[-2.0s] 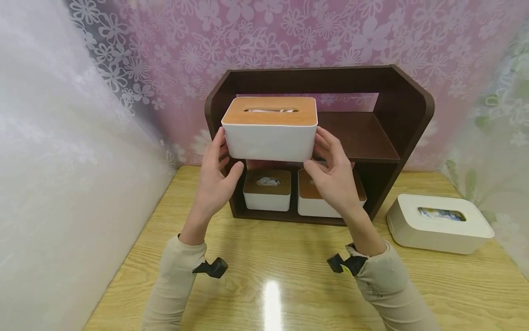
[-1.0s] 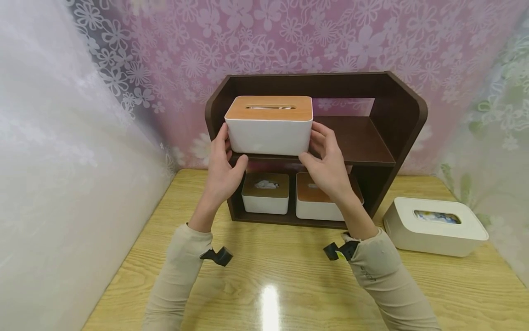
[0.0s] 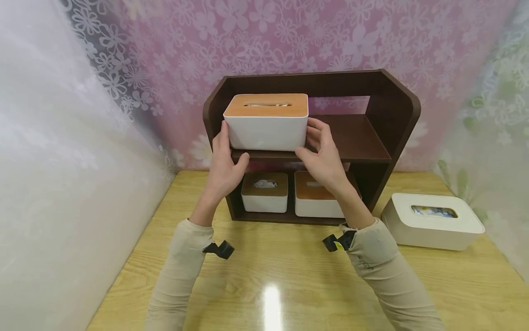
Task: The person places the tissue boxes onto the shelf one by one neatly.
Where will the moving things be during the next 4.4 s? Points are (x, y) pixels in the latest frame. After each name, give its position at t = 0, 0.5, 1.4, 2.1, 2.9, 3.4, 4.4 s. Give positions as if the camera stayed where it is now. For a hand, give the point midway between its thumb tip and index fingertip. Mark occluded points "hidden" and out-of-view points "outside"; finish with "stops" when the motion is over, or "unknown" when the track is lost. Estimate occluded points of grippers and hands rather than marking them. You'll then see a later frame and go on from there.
left hand: (241, 137) (242, 138) (248, 157) (260, 181) (280, 196) (289, 201) (358, 222)
right hand: (307, 134) (308, 135) (314, 158) (323, 191) (339, 200) (355, 208) (425, 198)

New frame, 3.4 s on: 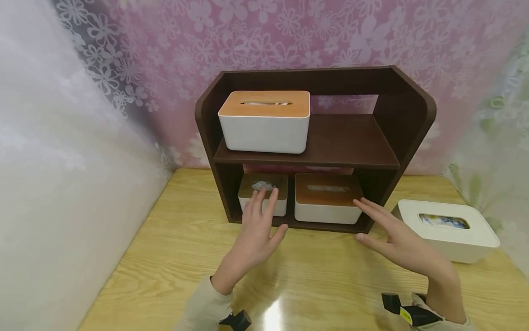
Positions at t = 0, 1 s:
left hand: (288, 207) (362, 232)
right hand: (359, 217) (436, 207)

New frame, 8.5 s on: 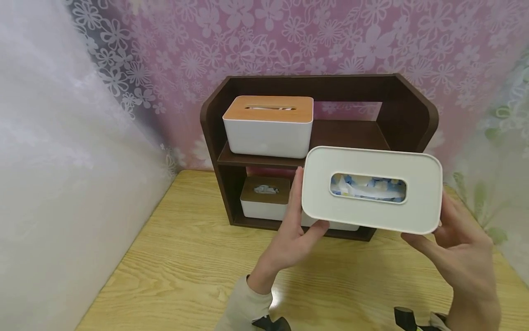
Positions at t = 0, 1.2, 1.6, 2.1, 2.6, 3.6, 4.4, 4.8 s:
all-white rounded tissue box: (370, 190) (364, 181) (367, 172) (371, 165) (373, 159) (366, 148) (365, 143) (363, 138)
left hand: (320, 194) (316, 188) (319, 184) (325, 175) (327, 165) (325, 156) (327, 161) (329, 165)
right hand: (422, 211) (413, 203) (415, 196) (422, 194) (426, 189) (420, 173) (411, 174) (405, 170)

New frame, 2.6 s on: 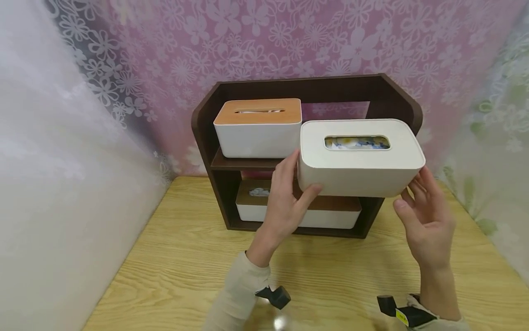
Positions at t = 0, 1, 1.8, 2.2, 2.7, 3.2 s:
all-white rounded tissue box: (360, 158) (354, 148) (352, 143) (350, 138) (348, 134) hidden
right hand: (412, 186) (407, 170) (398, 172) (392, 168) (383, 168) unknown

